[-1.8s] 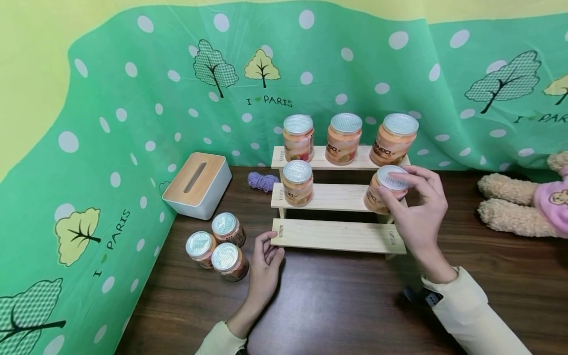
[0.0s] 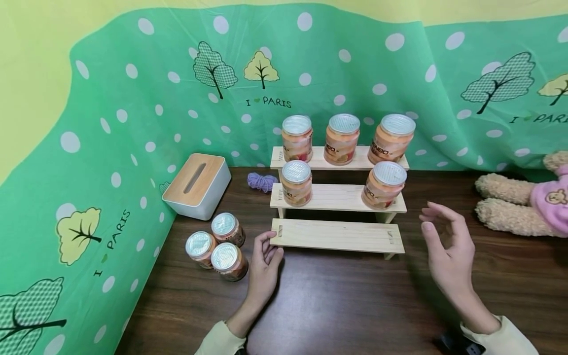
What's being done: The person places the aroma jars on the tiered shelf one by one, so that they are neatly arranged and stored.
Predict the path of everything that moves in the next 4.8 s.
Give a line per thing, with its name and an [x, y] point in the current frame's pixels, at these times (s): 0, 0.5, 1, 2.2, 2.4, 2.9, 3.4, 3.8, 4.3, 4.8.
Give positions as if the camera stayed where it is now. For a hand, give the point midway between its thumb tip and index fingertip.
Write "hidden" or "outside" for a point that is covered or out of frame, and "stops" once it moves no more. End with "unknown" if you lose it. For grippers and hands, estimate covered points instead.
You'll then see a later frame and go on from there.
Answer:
left hand: [286, 242] [286, 243] [286, 243] [289, 248] [289, 249] [279, 254] [258, 254] [226, 246] [199, 244] [196, 244]
right hand: [439, 214] [436, 228] [415, 240] [407, 245] stops

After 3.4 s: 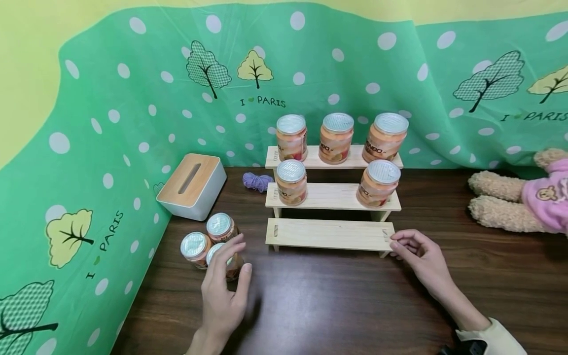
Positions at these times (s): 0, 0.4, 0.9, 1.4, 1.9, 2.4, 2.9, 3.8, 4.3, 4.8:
orange aroma jar with silver lid: [197, 250] [197, 250] [197, 250] [197, 250] [197, 251] [196, 252] [184, 252] [194, 247] [232, 249] [279, 259]
left hand: [253, 254] [221, 247] [194, 245] [192, 245] [199, 245] [200, 248] [183, 248] [194, 242] [234, 242] [288, 254]

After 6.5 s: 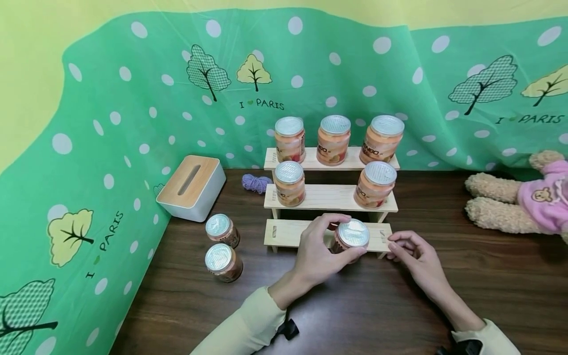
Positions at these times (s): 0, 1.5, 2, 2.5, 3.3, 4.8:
orange aroma jar with silver lid: [350, 241] [368, 228] stops
left hand: [367, 236] [382, 226] [366, 232] [331, 240] [278, 250] [233, 261]

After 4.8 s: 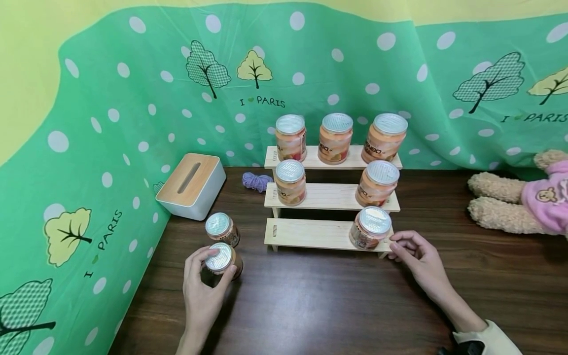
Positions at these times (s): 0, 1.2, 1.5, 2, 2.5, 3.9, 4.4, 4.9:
orange aroma jar with silver lid: [224, 261] [232, 262] [241, 260] [258, 254] [283, 251] [320, 236] [325, 231] [331, 227]
left hand: [233, 261] [240, 263] [249, 261] [269, 256] [294, 254] [335, 237] [340, 232] [347, 228]

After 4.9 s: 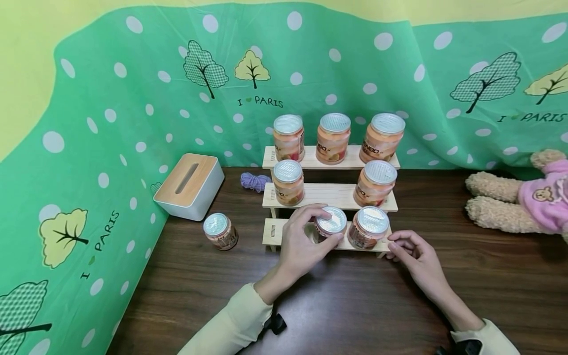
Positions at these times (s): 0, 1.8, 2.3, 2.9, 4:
left hand: [345, 228] [320, 240] [298, 241] [270, 236] [230, 225]

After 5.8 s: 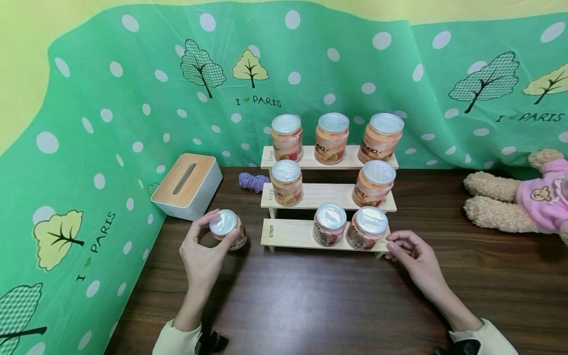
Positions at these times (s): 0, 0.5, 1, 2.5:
orange aroma jar with silver lid: [228, 230] [246, 227] [265, 227] [286, 224]
left hand: [236, 223] [257, 222] [273, 220] [294, 219]

